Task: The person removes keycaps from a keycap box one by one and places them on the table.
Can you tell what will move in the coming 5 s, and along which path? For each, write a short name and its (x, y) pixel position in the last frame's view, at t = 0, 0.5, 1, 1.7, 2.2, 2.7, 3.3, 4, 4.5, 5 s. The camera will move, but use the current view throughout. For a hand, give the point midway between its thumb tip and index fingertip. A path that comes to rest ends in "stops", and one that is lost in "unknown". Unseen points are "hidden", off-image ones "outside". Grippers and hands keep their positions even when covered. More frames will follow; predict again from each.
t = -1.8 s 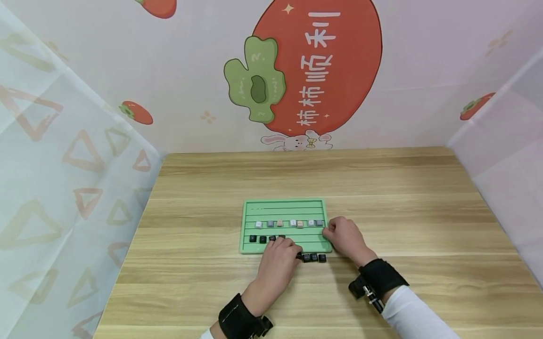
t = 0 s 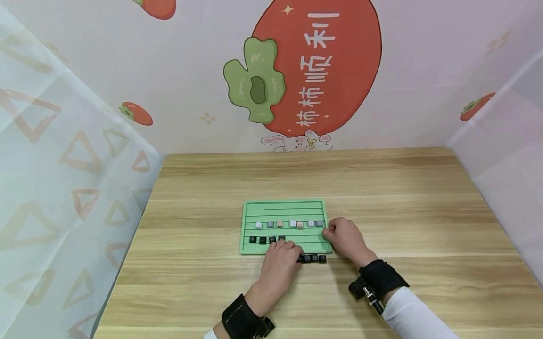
left hand: (298, 263) (298, 260) (296, 253) (291, 244) (287, 241) (283, 240) (280, 240) (281, 240) (283, 241) (284, 243)

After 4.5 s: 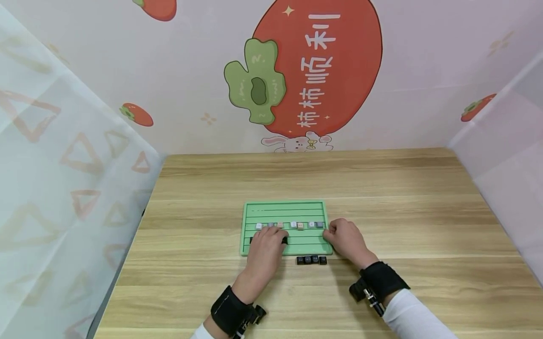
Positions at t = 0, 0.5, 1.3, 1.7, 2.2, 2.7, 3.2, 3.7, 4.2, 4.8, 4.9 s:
black keycap: (285, 241) (286, 243) (291, 248) (293, 252) (293, 256) (295, 257) stops
left hand: (283, 242) (284, 244) (290, 251) (291, 254) (290, 258) (291, 261) (293, 264) stops

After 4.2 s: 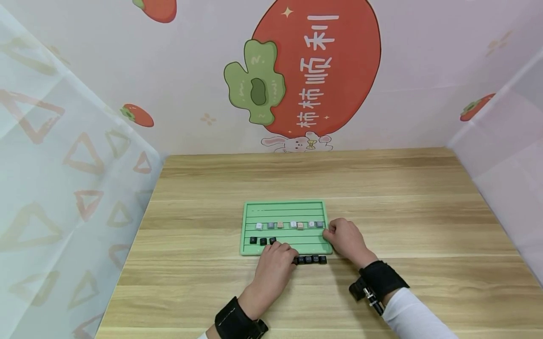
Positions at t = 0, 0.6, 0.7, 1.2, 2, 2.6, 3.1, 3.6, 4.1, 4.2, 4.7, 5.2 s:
left hand: (293, 265) (292, 265) (293, 265) (294, 265) (289, 257) (282, 251) (276, 247) (273, 244) stops

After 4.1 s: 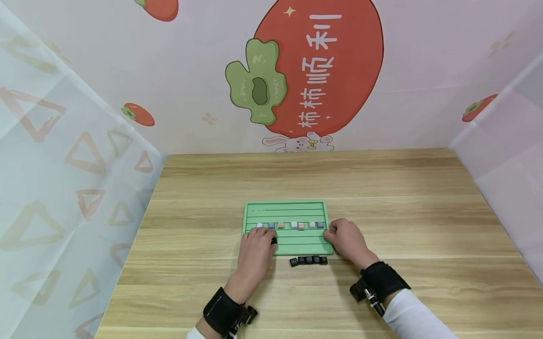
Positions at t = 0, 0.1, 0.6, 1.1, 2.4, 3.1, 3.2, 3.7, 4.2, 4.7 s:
black keycap: (274, 240) (274, 240) (274, 240) (276, 240) (280, 249) (282, 254) (283, 254) (284, 259) (287, 261) (288, 262)
left hand: (272, 242) (272, 242) (271, 242) (273, 242) (277, 251) (279, 256) (279, 256) (282, 262) stops

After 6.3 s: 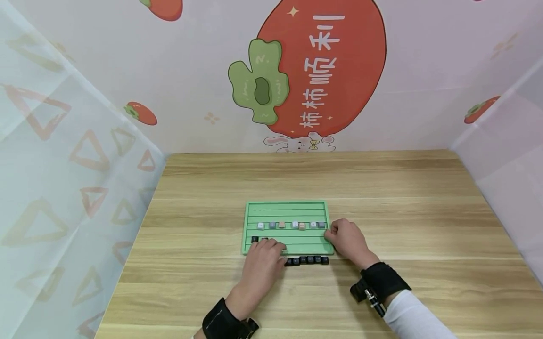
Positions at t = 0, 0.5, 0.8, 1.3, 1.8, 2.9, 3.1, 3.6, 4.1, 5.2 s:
black keycap: (264, 238) hidden hidden hidden (266, 241) (266, 240) (266, 240) (269, 242) (270, 243) (282, 255)
left hand: (283, 256) (278, 250) (275, 247) (270, 243) (267, 242) (263, 241) (264, 241) (267, 243) (269, 244) (280, 257)

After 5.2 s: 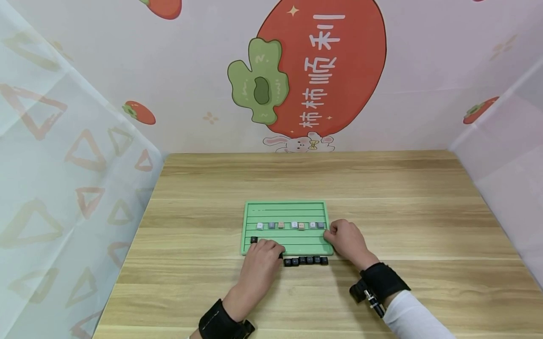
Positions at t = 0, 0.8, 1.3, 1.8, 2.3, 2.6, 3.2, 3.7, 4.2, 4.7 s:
left hand: (279, 257) (281, 265) (281, 264) (281, 265) (281, 264) (283, 262) (276, 253) (271, 248) (261, 240) (256, 240)

